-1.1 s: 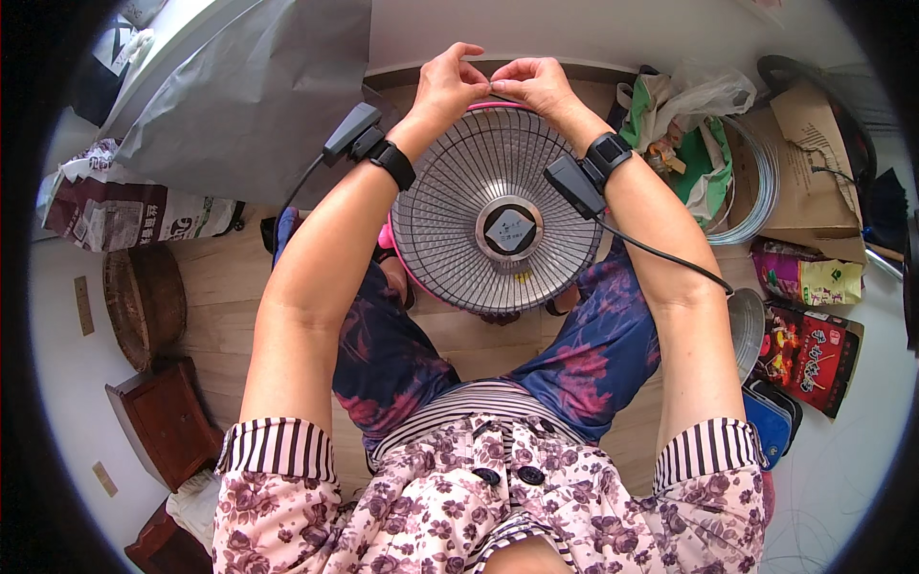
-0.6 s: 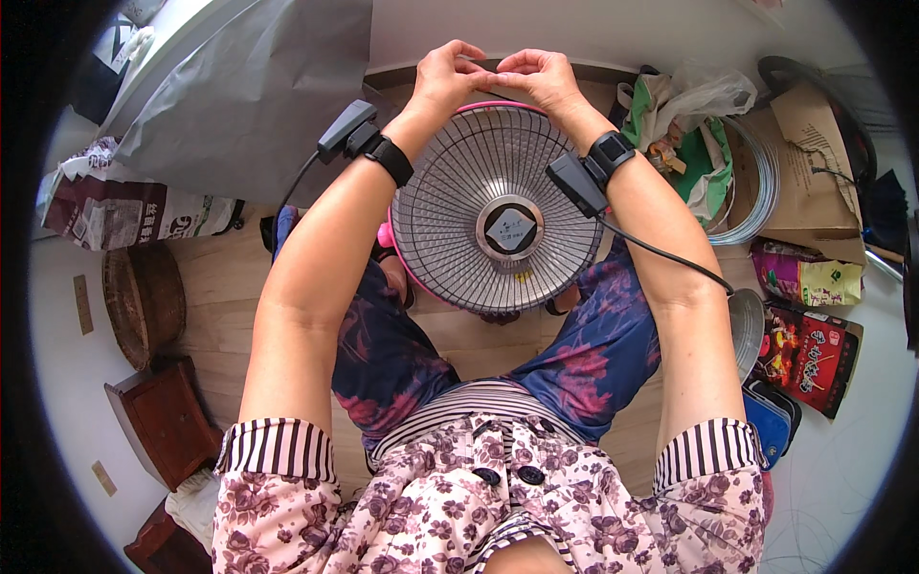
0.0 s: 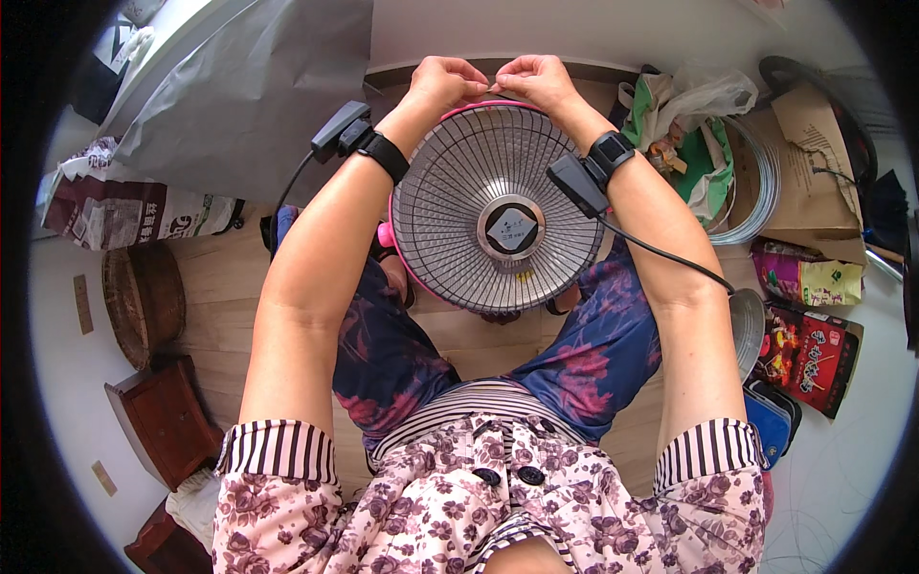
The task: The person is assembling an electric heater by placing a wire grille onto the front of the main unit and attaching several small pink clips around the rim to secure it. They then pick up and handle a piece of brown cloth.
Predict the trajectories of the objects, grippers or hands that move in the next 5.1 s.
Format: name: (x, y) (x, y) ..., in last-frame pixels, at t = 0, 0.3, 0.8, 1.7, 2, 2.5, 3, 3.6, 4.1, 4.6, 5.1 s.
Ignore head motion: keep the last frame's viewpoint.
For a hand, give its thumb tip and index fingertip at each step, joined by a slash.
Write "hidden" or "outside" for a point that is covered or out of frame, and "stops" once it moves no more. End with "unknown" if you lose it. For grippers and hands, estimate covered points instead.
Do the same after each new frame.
thin black grille retaining band: (503, 96) (498, 98) (500, 95) (494, 96) (493, 93) (484, 92) (473, 91) (473, 90) (486, 95) (498, 97) (497, 95)
left hand: (484, 81)/(483, 78) (487, 100)/(486, 96) (485, 102)/(485, 95) (483, 98)/(481, 92) (474, 92)/(473, 86) (456, 76)/(453, 70) (457, 74)/(453, 69) (459, 74)/(455, 70) (467, 84)/(466, 78) (480, 93)/(479, 85) (489, 88)/(484, 85)
right hand: (496, 74)/(496, 72) (504, 81)/(506, 80) (505, 80)/(504, 81) (502, 82)/(502, 84) (509, 92)/(510, 87) (518, 116)/(526, 105) (516, 130)/(522, 111) (516, 131)/(521, 112) (514, 131)/(520, 112) (515, 103)/(524, 98) (496, 89)/(500, 84)

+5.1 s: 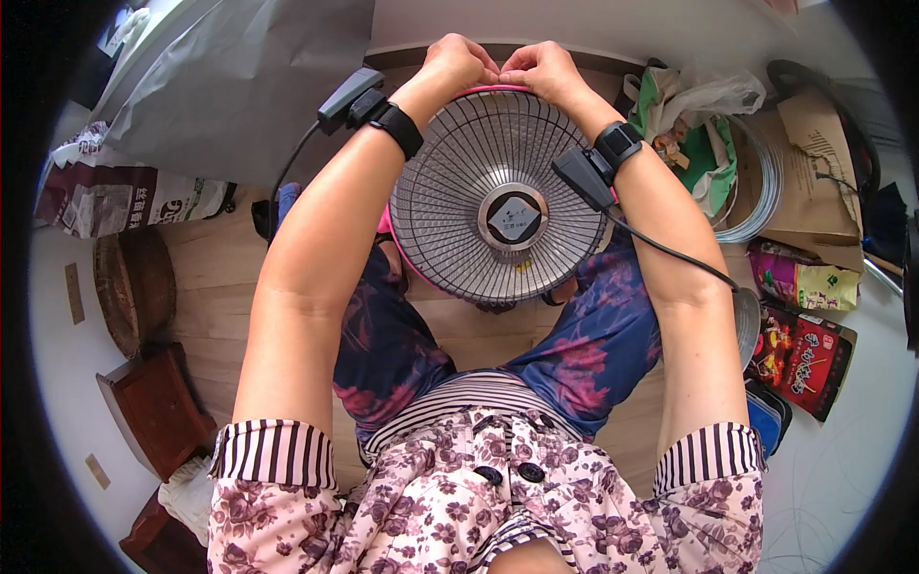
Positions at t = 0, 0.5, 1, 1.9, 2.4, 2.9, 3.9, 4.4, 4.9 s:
left hand: (494, 72)/(488, 69) (489, 67)/(485, 63) (495, 64)/(492, 58) (492, 68)/(490, 58) (475, 65)/(478, 58) (487, 79)/(489, 75) (494, 84)/(493, 76) stops

